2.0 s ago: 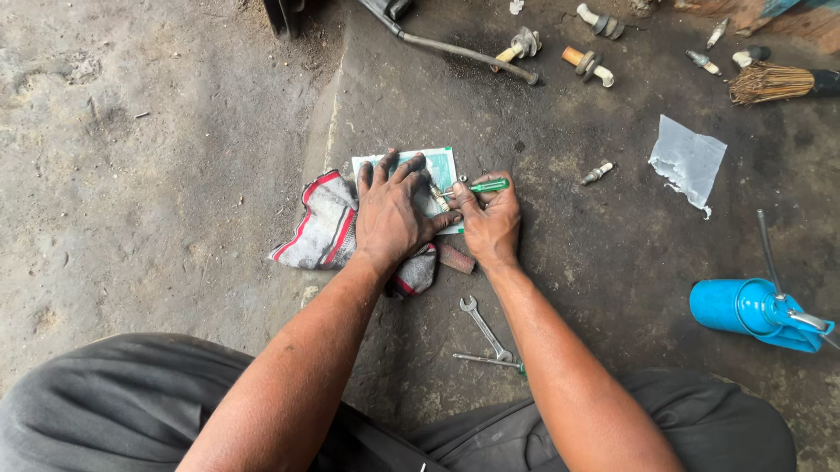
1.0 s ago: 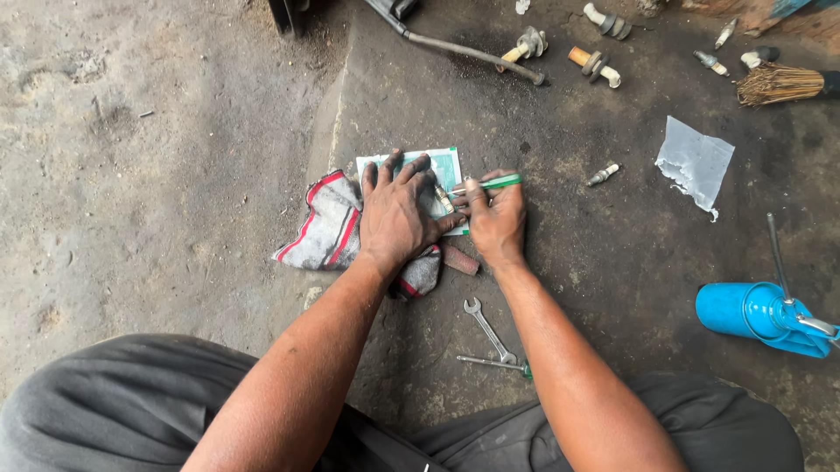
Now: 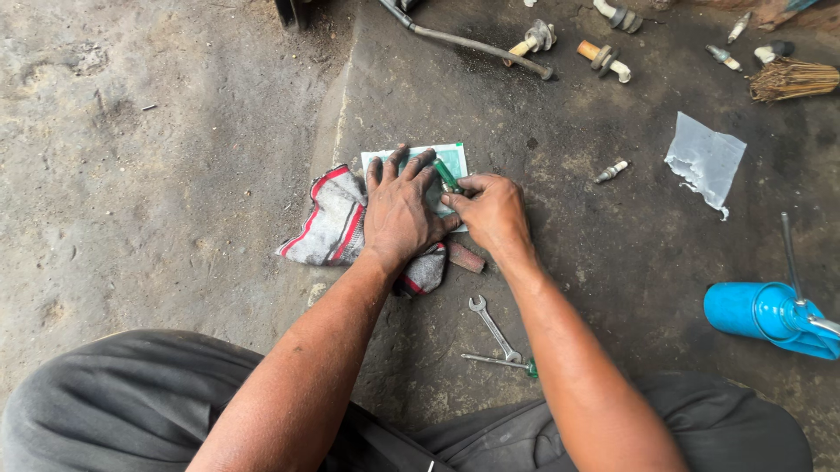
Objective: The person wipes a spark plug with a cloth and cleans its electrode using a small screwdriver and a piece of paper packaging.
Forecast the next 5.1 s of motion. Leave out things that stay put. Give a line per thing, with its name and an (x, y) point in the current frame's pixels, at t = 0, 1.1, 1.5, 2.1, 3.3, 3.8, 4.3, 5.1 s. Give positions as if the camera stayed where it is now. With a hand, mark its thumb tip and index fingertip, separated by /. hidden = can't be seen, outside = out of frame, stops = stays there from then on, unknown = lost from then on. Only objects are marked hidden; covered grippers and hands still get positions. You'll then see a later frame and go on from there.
small green-handled screwdriver: (451, 182) (487, 172) (472, 176) (486, 173) (474, 175) (475, 172) (494, 171) (487, 172)
right hand: (446, 198)/(462, 183) (472, 176)/(486, 156) (459, 182)/(469, 171) (471, 176)/(483, 167) (457, 179)/(474, 174) (462, 178)/(477, 170) (473, 169)/(489, 165) (473, 175)/(486, 166)

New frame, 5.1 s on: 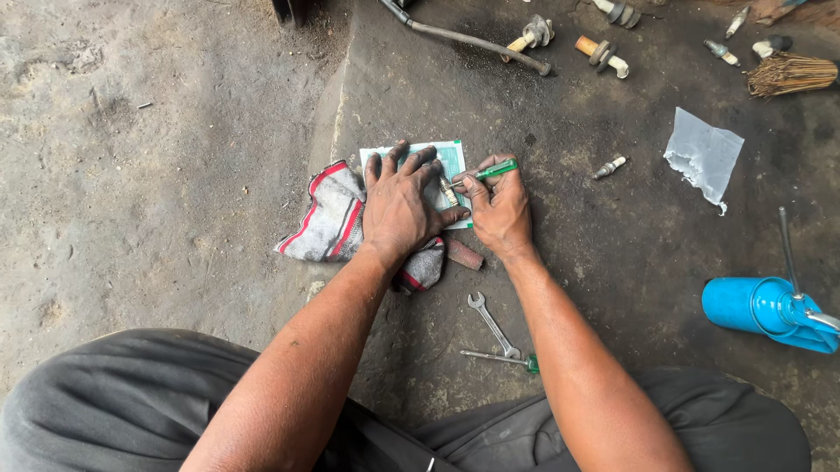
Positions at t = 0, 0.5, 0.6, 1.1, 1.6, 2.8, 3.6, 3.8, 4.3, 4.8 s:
small green-handled screwdriver: (483, 174) (475, 177) (474, 178) (478, 176) (478, 175) (470, 177) (450, 161) (451, 161) (473, 157) (488, 175)
right hand: (469, 177)/(481, 168) (462, 182)/(474, 170) (461, 183)/(474, 172) (462, 180)/(476, 169) (464, 179)/(476, 168) (452, 180)/(469, 169) (439, 190)/(456, 184) (451, 186)/(458, 182) (461, 185)/(460, 160) (464, 181)/(476, 173)

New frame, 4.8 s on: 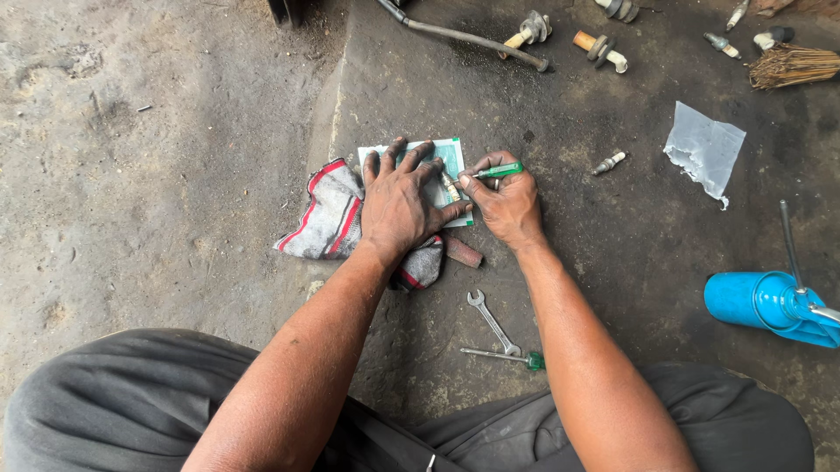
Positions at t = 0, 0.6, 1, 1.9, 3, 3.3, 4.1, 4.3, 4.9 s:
small green-handled screwdriver: (487, 173) (485, 178) (489, 181) (488, 180) (492, 183) (474, 187) (475, 183) stops
left hand: (468, 213)/(438, 164) (467, 213)/(438, 164) (467, 215)/(433, 165) (466, 213)/(432, 163) (462, 215)/(422, 160) stops
right hand: (463, 179)/(474, 170) (460, 182)/(473, 178) (464, 186)/(475, 180) (461, 184)/(471, 181) (458, 182)/(471, 179) (454, 193)/(463, 189) (449, 189)/(461, 184) (449, 188)/(464, 184) (450, 197)/(459, 190)

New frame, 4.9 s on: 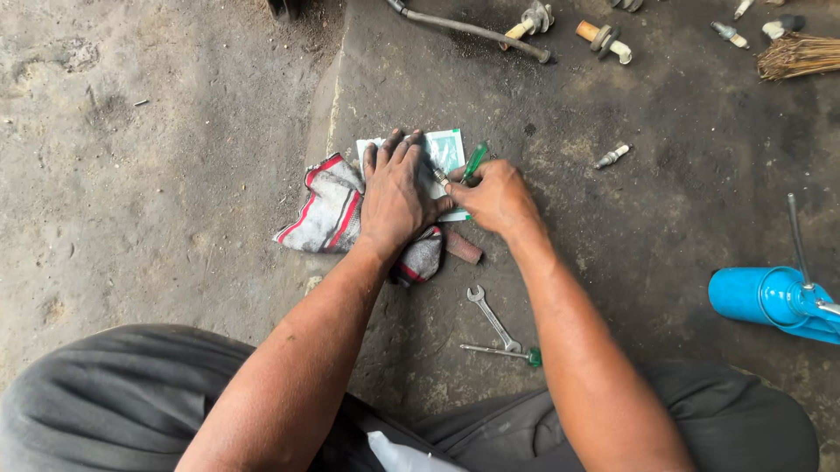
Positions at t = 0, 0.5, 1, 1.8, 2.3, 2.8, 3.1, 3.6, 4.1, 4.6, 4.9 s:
small green-handled screwdriver: (470, 169) (479, 165) (478, 165) (493, 129) stops
white ceramic spark plug: (438, 176) (440, 179) (439, 177) (446, 171) (467, 112) (474, 116) (478, 119) (485, 123) (505, 118) (504, 108) (503, 101)
grey cloth with red stripes: (337, 216) (337, 216) (337, 216) (337, 216) (510, 229) (500, 176) (527, 238) (493, 159) (571, 179) (504, 227) (564, 131)
left hand: (456, 202)/(421, 148) (468, 199)/(416, 135) (461, 198)/(416, 133) (445, 179)/(423, 157) (441, 94)/(441, 100) (490, 113)/(479, 130) (521, 158)/(522, 148) (478, 95)/(477, 117) (473, 100)/(474, 110) (496, 136)/(501, 128) (472, 98)/(469, 80)
right hand: (451, 190)/(459, 183) (459, 172)/(464, 163) (457, 175)/(469, 171) (474, 182)/(504, 172) (552, 169)/(540, 174) (518, 136)/(514, 127) (543, 129)/(522, 132) (504, 131)/(517, 112) (630, 71)/(602, 72) (537, 119)/(515, 129) (662, 92)/(635, 76)

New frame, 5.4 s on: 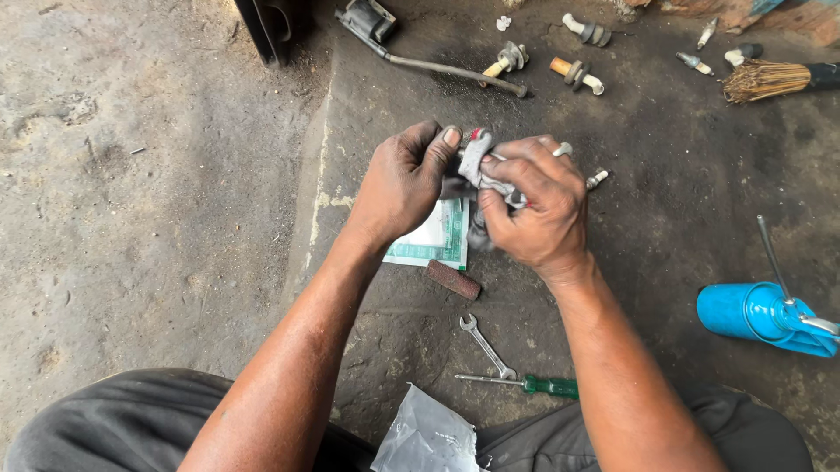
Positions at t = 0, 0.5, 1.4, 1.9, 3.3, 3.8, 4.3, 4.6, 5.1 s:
small green-handled screwdriver: (464, 172) (464, 172) (491, 161) (462, 195) (457, 193) (452, 195) (452, 197) (456, 194) (454, 201)
white ceramic spark plug: (462, 153) (410, 124) (429, 210) (436, 206) stops
grey cloth with red stripes: (488, 181) (471, 274) (417, 338) stops
left hand: (457, 134)/(447, 159) (383, 99)/(389, 101) (432, 212)/(409, 197) (430, 217)/(426, 198) (420, 218)/(426, 197) (414, 214)/(424, 201) (420, 217)/(423, 206) (421, 214)/(425, 203) (425, 211)/(425, 199)
right hand: (485, 181)/(490, 170) (448, 219)/(436, 213) (486, 183)/(495, 173) (451, 199)/(457, 190) (451, 200)/(458, 189) (447, 197)/(453, 191) (447, 204)/(452, 193) (448, 200)/(456, 187) (446, 205)/(450, 196)

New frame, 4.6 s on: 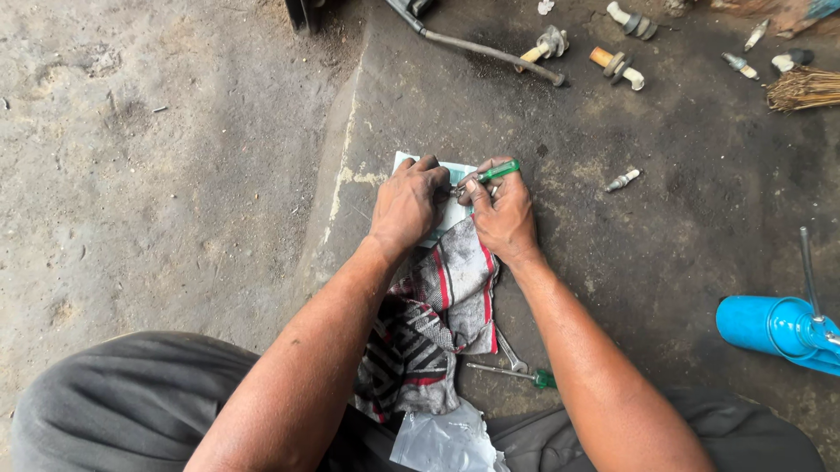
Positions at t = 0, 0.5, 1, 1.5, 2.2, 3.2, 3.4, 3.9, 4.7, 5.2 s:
small green-handled screwdriver: (486, 176) (482, 183) (487, 175) (473, 178) (487, 173) (483, 172) (476, 173) (487, 176) (488, 186) (471, 202)
white ceramic spark plug: (458, 191) (458, 190) (458, 192) (454, 190) (458, 207) (458, 208) (457, 206) (458, 210) (455, 207) (450, 203)
right hand: (469, 183)/(479, 170) (467, 188)/(472, 180) (470, 181)/(476, 170) (466, 186)/(471, 171) (471, 184)/(479, 168) (469, 187)/(477, 172) (462, 192)/(470, 181) (472, 188)/(479, 175) (470, 197)/(476, 184) (457, 206)/(462, 202)

